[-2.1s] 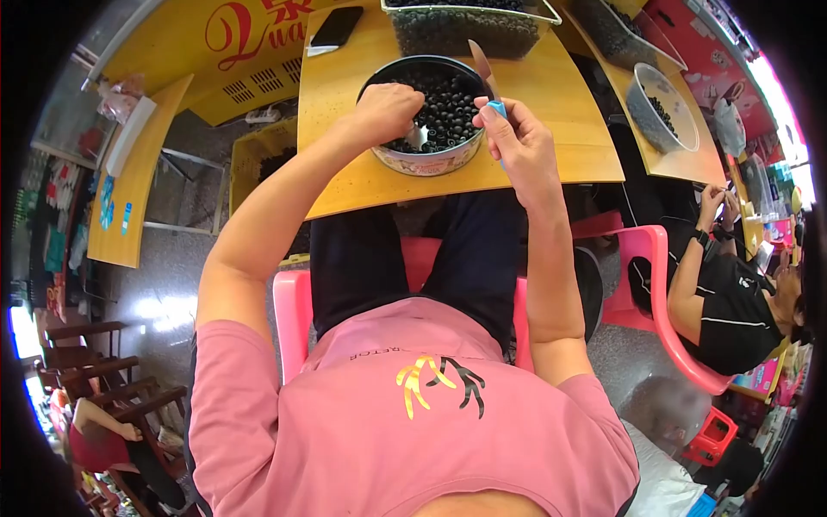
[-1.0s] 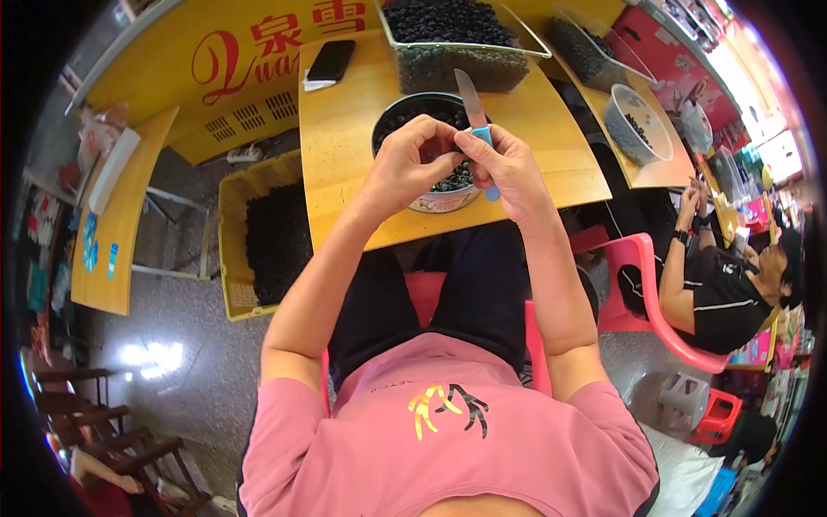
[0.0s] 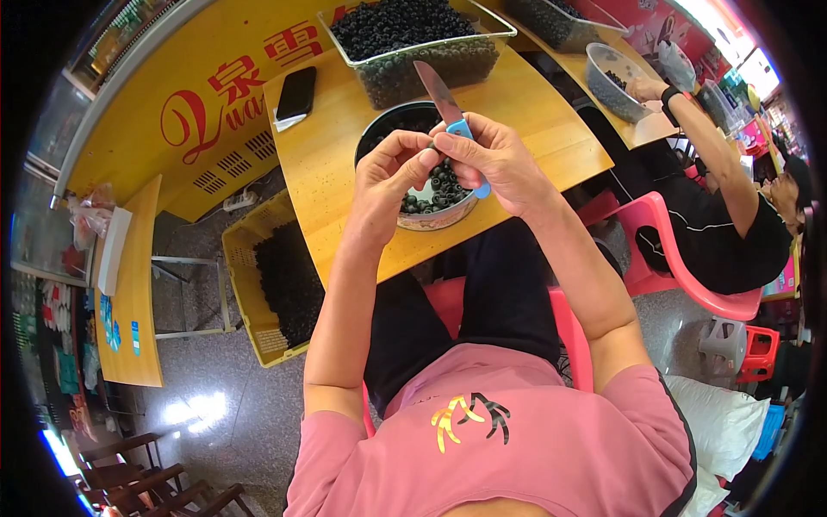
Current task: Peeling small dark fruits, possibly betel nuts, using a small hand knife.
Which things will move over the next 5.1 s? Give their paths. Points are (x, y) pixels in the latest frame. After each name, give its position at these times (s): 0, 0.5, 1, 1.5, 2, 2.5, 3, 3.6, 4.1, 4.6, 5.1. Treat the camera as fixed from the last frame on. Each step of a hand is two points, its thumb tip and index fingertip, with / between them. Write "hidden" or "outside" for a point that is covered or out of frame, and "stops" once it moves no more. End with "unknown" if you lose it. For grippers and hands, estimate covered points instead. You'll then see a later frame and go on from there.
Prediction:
small knife with blue handle: (455, 120) (449, 151) (448, 142) (463, 132) (442, 158) (450, 149) (471, 139) (476, 138) (475, 134) (470, 132) (465, 134)
small dark round fruit: (433, 147) (433, 144) (429, 155) (439, 165) (426, 152) (410, 161) hidden hidden hidden hidden hidden
left hand: (433, 150)/(433, 147) (432, 151)/(431, 146) (426, 162)/(428, 154) (435, 170)/(435, 160) (424, 161)/(425, 155) (394, 169)/(398, 155) (317, 188)/(313, 175) (431, 177)/(435, 174) (436, 171)/(438, 151) (444, 175)/(439, 160) (440, 174)/(430, 161)
right hand: (447, 135)/(440, 140) (459, 160)/(454, 139) (462, 151)/(460, 135) (447, 145)/(439, 161) (452, 166)/(451, 151) (459, 156)/(459, 144) (475, 147)/(478, 135) (478, 149)/(479, 135) (472, 149)/(472, 143) (449, 152)/(445, 147) (442, 154)/(436, 148)

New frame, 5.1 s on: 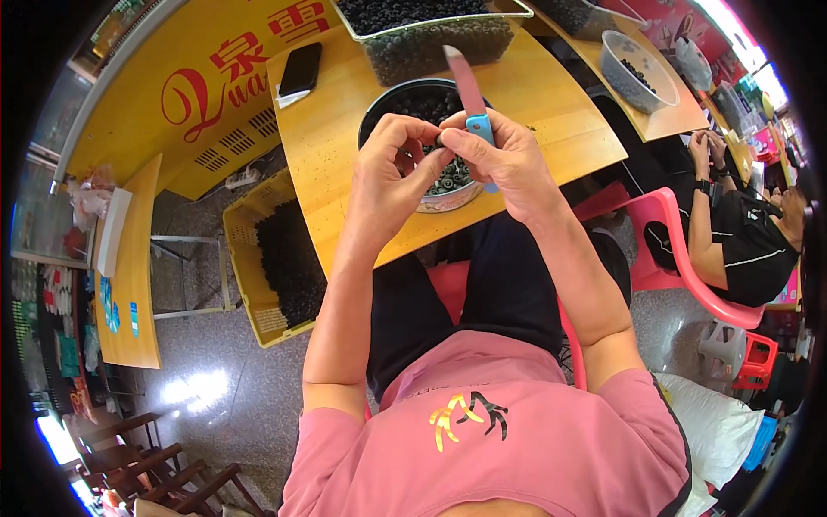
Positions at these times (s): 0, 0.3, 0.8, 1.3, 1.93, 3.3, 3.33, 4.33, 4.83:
small knife with blue handle: (476, 112) (474, 109) (475, 110) (451, 139) (447, 143) (509, 115) (509, 115) (474, 127) (471, 116)
small dark round fruit: (439, 141) (440, 133) (439, 138) (422, 130) (428, 134) hidden hidden hidden hidden
left hand: (447, 154)/(437, 140) (447, 147)/(440, 136) (444, 149)/(437, 136) (419, 137)/(422, 130) (420, 144)/(427, 135) (263, 183)/(248, 171) (280, 176)/(267, 164) (446, 163)/(441, 147) (440, 153)/(432, 137)
right hand: (451, 133)/(444, 126) (458, 128)/(446, 121) (460, 129)/(445, 122) (456, 148)/(458, 133) (460, 146)/(456, 129) (494, 126)/(485, 131) (492, 126)/(485, 132) (453, 149)/(453, 150) (454, 130)/(449, 141)

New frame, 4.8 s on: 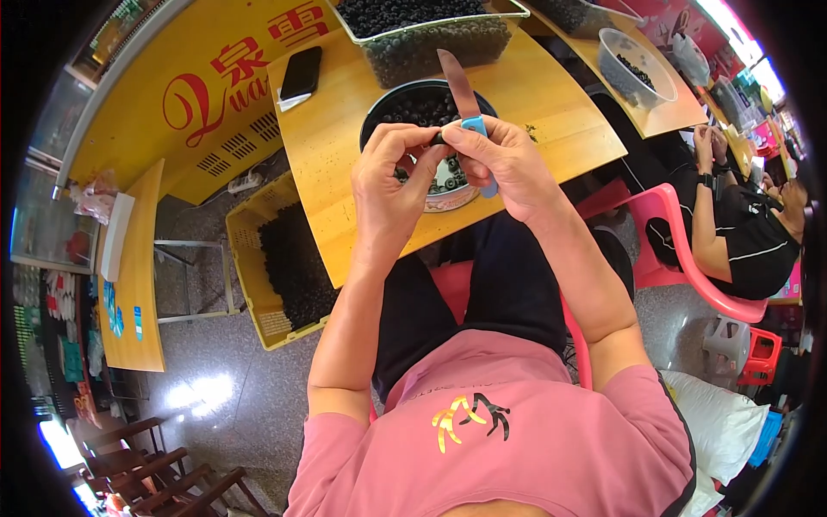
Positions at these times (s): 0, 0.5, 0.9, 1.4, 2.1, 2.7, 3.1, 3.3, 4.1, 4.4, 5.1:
small knife with blue handle: (470, 115) (467, 120) (447, 147) (446, 153) (473, 123) (462, 122) (442, 152) (445, 150) (468, 125) (470, 123) (511, 113)
small dark round fruit: (438, 138) (435, 141) (429, 140) (429, 150) (440, 154) (428, 143) (422, 141) (425, 146) (438, 150) (435, 149) (265, 177)
left hand: (441, 152)/(433, 136) (435, 154)/(430, 139) (425, 149)/(427, 138) (418, 154)/(426, 144) (441, 163)/(436, 144) (422, 150)/(425, 139) (412, 152)/(419, 141) (415, 155)/(423, 146) (442, 161)/(432, 144) (436, 160)/(426, 146) (268, 180)/(257, 173)
right hand: (454, 129)/(449, 140) (449, 134)/(448, 140) (457, 152)/(456, 135) (458, 152)/(451, 133) (452, 142)/(448, 155) (446, 140)/(446, 143) (450, 159)/(451, 139) (451, 158)/(452, 137) (449, 141)/(447, 153) (450, 134)/(449, 152) (488, 124)/(487, 140)

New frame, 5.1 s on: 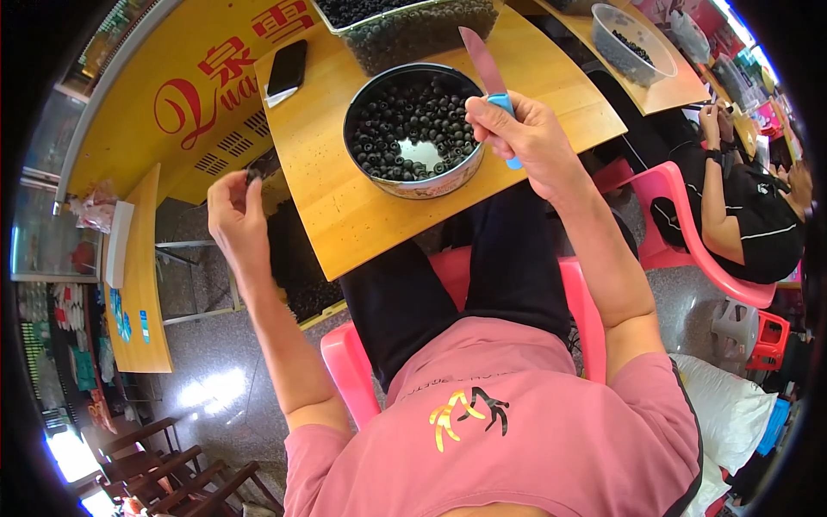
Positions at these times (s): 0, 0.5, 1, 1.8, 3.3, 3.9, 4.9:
small knife with blue handle: (496, 92) (487, 100) (476, 101) (464, 99) (436, 135) (450, 116) (434, 136)
small dark round fruit: hidden hidden hidden (427, 124) (409, 130) (423, 137) (413, 132)
left hand: (257, 178)/(245, 172) (432, 161)/(434, 151) (427, 142)/(421, 137) (430, 131)/(426, 117) (405, 140)/(408, 129) (419, 142)/(418, 130) (407, 143)/(410, 129)
right hand: (472, 105)/(473, 122) (465, 112)/(464, 127) (457, 115)/(459, 129) (444, 113)/(441, 122) (447, 140)/(444, 126) (439, 131)/(440, 129) (445, 139)/(446, 130)

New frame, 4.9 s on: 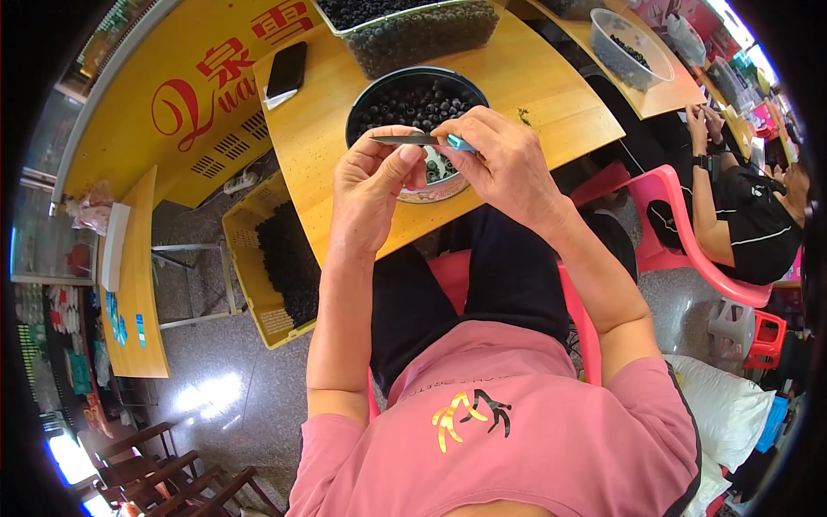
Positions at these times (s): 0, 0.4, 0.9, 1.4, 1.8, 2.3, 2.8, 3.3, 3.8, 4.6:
small knife with blue handle: (438, 140) (438, 122) (455, 109) (493, 105) (492, 109) (474, 114) (463, 110) (457, 109) (455, 109) (448, 114)
small dark round fruit: hidden hidden hidden hidden hidden (436, 134) (433, 141) (419, 136) (422, 138) (411, 139)
left hand: (412, 146)/(414, 132) (400, 154)/(408, 145) (416, 153)/(413, 134) (252, 182)/(241, 172) (426, 152)/(423, 147) (439, 146)/(432, 130) (438, 155)/(430, 134) (427, 152)/(419, 129) (425, 150)/(413, 136) (412, 147)/(411, 136)
right hand: (449, 143)/(450, 133) (451, 133)/(454, 123) (433, 125)/(432, 142) (470, 118)/(467, 130) (477, 126)/(475, 135) (460, 128)/(454, 135) (444, 131)/(435, 125) (437, 130)/(429, 120) (435, 131)/(427, 123) (435, 130)/(431, 130)

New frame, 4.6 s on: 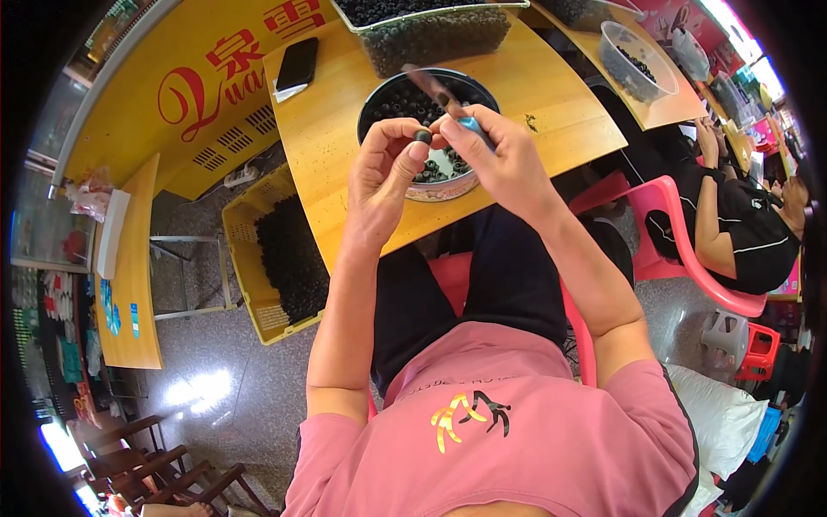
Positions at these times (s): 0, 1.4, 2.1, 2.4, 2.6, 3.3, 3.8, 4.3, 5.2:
small knife with blue handle: (460, 115) (457, 117) (489, 114) (492, 111) (504, 110) (468, 118) (470, 107) (464, 104) (449, 132)
left hand: (424, 146)/(422, 135) (423, 147)/(425, 132) (286, 160)/(277, 150) (425, 153)/(426, 145) (431, 156)/(430, 146) (445, 150)/(439, 126) (446, 144)/(437, 129) (432, 142)/(428, 131) (422, 138)/(427, 128)
right hand: (447, 129)/(442, 130) (439, 133)/(440, 140) (472, 128)/(466, 131) (478, 126)/(473, 127) (489, 122)/(482, 124) (447, 134)/(443, 129) (455, 121)/(441, 119) (447, 117)/(437, 123) (456, 139)/(456, 123)

